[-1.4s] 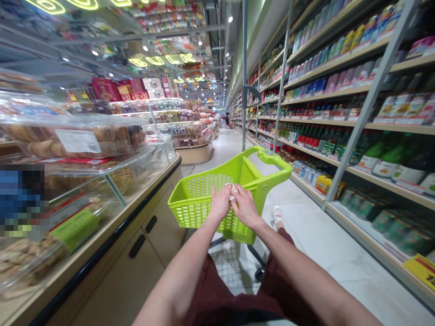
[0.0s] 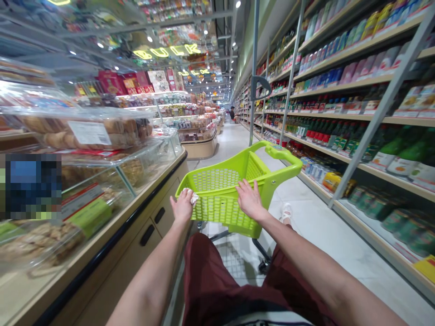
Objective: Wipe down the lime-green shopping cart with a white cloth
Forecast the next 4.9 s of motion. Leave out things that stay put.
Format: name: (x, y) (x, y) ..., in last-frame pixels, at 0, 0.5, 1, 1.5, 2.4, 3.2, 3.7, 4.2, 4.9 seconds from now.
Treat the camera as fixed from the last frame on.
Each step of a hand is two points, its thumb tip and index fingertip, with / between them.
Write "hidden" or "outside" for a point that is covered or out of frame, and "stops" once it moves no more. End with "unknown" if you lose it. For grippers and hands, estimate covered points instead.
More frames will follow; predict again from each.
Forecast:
white cloth: (193, 197) (194, 198) (231, 195) (226, 194) (243, 190) (239, 191) (243, 190) (237, 190) (250, 194)
left hand: (193, 199)/(196, 192) (192, 199)/(196, 192) (227, 197)/(231, 187) (225, 196)/(228, 187) (239, 192)/(244, 183) (237, 193)/(241, 184) (240, 189)/(243, 182) (238, 191)/(241, 184) (249, 195)/(248, 190)
right hand: (240, 196)/(236, 187) (240, 197)/(236, 189) (245, 194)/(240, 184) (251, 190)/(247, 180) (252, 187)/(247, 177) (256, 187)/(251, 178) (256, 186)/(251, 175) (263, 185)/(256, 174) (257, 199)/(255, 188)

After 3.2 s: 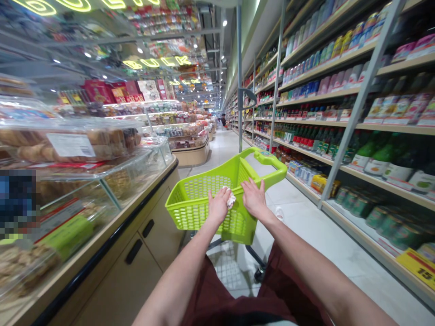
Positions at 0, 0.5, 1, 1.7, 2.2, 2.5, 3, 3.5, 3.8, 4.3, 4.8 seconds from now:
white cloth: (230, 198) (233, 197) (228, 198) (240, 201) (238, 210) (250, 187) (247, 186) (231, 207) (228, 193) (211, 202) (207, 216)
left hand: (228, 200)/(232, 191) (230, 197)/(234, 189) (228, 199)/(231, 191) (239, 202)/(238, 197) (240, 212)/(243, 210) (238, 221)/(233, 206) (230, 223)/(226, 208) (225, 227)/(221, 211) (222, 225)/(218, 209) (206, 228)/(203, 213) (199, 229)/(197, 213)
right hand: (246, 194)/(240, 185) (246, 192)/(241, 182) (253, 191)/(245, 181) (247, 206)/(244, 195) (245, 218)/(237, 203) (256, 196)/(248, 187) (252, 200)/(243, 190) (235, 216)/(226, 212) (230, 206)/(222, 201) (216, 216)/(209, 213) (209, 225)/(204, 224)

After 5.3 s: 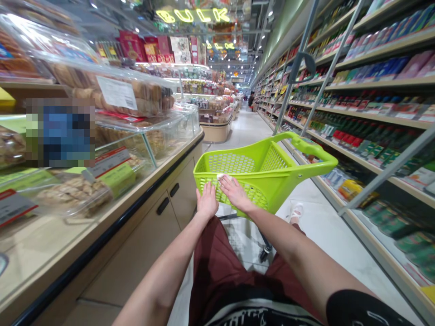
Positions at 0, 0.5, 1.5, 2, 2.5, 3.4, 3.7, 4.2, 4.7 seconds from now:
white cloth: (222, 178) (209, 173) (202, 183) (220, 191) (227, 184) (242, 198) (249, 177) (257, 183) (263, 195)
left hand: (216, 200)/(214, 185) (206, 203)/(204, 189) (200, 203)/(198, 188) (212, 200)/(209, 186) (221, 201)/(220, 186) (233, 202)/(233, 187) (237, 201)/(237, 186) (242, 202)/(242, 185) (251, 201)/(252, 184)
right hand: (224, 192)/(219, 188) (212, 187)/(207, 183) (205, 193)/(202, 190) (220, 198)/(215, 192) (231, 194)/(225, 188) (245, 204)/(239, 198) (254, 190)/(246, 180) (263, 196)/(255, 185) (271, 201)/(262, 193)

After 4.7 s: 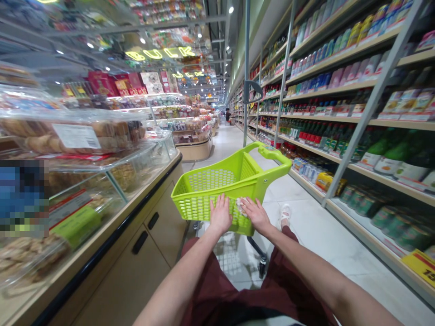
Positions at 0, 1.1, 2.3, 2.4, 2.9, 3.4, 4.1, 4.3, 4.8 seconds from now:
white cloth: (241, 206) (257, 201) (257, 175) (253, 175) (262, 172) (244, 180) (229, 194) (234, 193) (216, 198)
left hand: (229, 214)/(228, 198) (238, 201)/(237, 184) (236, 210)/(234, 189) (237, 210)/(235, 189) (238, 210)/(236, 190) (248, 195)/(248, 181) (229, 195)/(232, 186) (232, 195)/(235, 186) (213, 200)/(220, 190)
right hand: (249, 211)/(240, 205) (269, 207)/(256, 201) (260, 183)/(253, 178) (255, 187)/(248, 181) (260, 178)/(256, 173) (248, 184)/(246, 170) (253, 183)/(253, 175) (250, 185)/(249, 178) (240, 196)/(236, 188)

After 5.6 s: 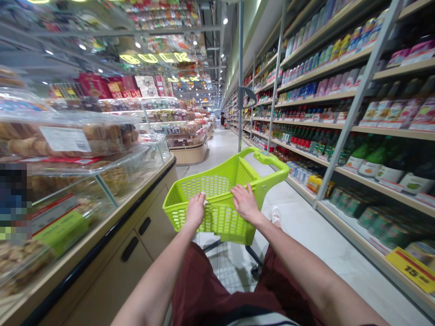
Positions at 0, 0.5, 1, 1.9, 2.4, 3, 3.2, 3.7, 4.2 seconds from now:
lime-green shopping cart: (225, 194) (227, 192) (232, 190) (233, 188) (233, 186) (236, 188) (238, 188) (236, 188) (231, 188)
white cloth: (205, 200) (195, 202) (212, 198) (196, 206) (209, 208) (230, 215) (234, 218) (239, 217) (239, 218)
left hand: (201, 203)/(207, 195) (193, 205)/(199, 197) (209, 206)/(216, 196) (196, 210)/(200, 201) (207, 212)/(211, 205) (229, 220)/(234, 217) (232, 223)/(238, 218) (237, 221)/(241, 218) (237, 220)/(242, 214)
right hand: (235, 198)/(230, 191) (240, 196)/(233, 189) (227, 202)/(224, 193) (230, 202)/(228, 192) (221, 205)/(218, 195) (244, 202)/(241, 196) (244, 202)/(245, 194) (246, 202)/(246, 193) (247, 203)/(244, 196)

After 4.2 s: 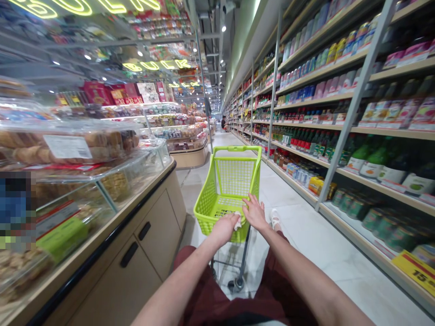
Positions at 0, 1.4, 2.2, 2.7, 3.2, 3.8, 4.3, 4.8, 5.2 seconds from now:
white cloth: (237, 222) (216, 214) (225, 214) (221, 215) (219, 215) (221, 216) (225, 215) stops
left hand: (236, 224)/(241, 218) (215, 217)/(219, 213) (223, 219)/(229, 214) (218, 219)/(224, 213) (217, 218)/(222, 211) (217, 221)/(225, 211) (222, 219)/(228, 212) stops
right hand: (245, 207)/(243, 200) (232, 215)/(230, 210) (229, 217)/(227, 215) (229, 217)/(225, 213) (234, 216)/(232, 214) (234, 215)/(233, 214) (236, 213)/(236, 209) stops

